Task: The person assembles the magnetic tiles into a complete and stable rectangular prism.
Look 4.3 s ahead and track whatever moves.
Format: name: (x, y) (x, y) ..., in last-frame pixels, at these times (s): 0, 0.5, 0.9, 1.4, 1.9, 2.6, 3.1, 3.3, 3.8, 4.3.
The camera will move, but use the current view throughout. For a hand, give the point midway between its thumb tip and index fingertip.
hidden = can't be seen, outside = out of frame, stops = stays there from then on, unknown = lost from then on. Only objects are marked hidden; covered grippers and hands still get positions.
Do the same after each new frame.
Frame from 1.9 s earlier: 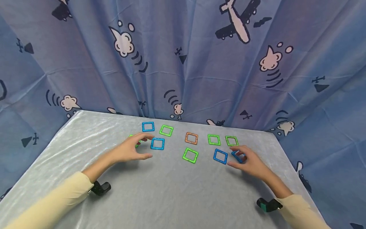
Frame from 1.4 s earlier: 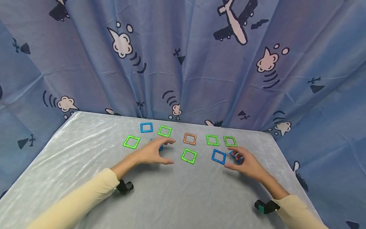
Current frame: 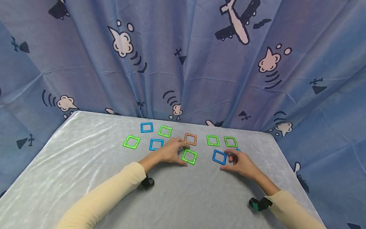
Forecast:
green square magnetic tile: (189, 156) (189, 157) (188, 156) (180, 151) (172, 152) (177, 151) (182, 151) (183, 151) (186, 152) (186, 153)
blue square magnetic tile: (220, 157) (219, 157) (220, 157) (221, 155) (218, 153) (213, 153) (205, 153) (203, 154) (200, 154) (200, 155)
left hand: (195, 156) (194, 156) (193, 155) (185, 151) (177, 151) (182, 151) (186, 150) (187, 150) (190, 152) (191, 153)
right hand: (228, 160) (229, 159) (229, 160) (230, 157) (228, 155) (222, 155) (216, 154) (213, 155) (210, 156) (210, 157)

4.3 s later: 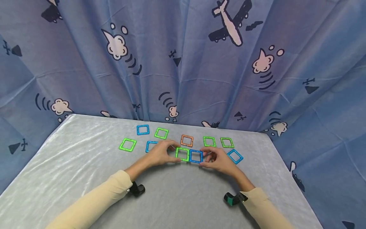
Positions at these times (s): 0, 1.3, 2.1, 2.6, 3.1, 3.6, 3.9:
left hand: (187, 154) (181, 155) (160, 152) (156, 147) stops

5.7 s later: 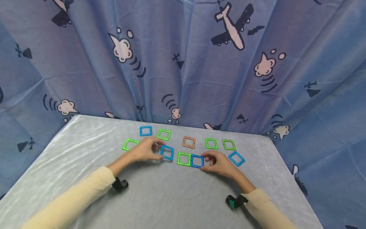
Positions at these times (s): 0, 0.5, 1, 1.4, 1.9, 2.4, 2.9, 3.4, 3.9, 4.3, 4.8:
blue square magnetic tile: (167, 153) (169, 154) (170, 155) (172, 155) (172, 155) (173, 154) (174, 154) (176, 154) stops
left hand: (171, 151) (174, 153) (175, 154) (176, 154) (178, 153) (180, 152) (182, 152) (184, 152) stops

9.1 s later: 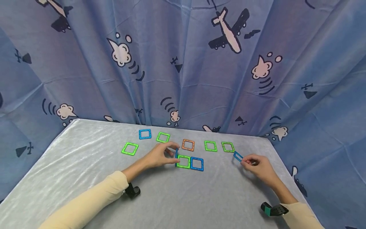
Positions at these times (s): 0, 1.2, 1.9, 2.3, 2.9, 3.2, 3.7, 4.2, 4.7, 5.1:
blue square magnetic tile: (239, 157) (216, 153) (208, 156) (202, 159) (197, 163) (195, 164) (192, 166) (188, 166) (186, 165) (184, 164)
right hand: (247, 162) (226, 156) (219, 157) (214, 158) (209, 160) (207, 161) (203, 162) (200, 162) (197, 162) (196, 161)

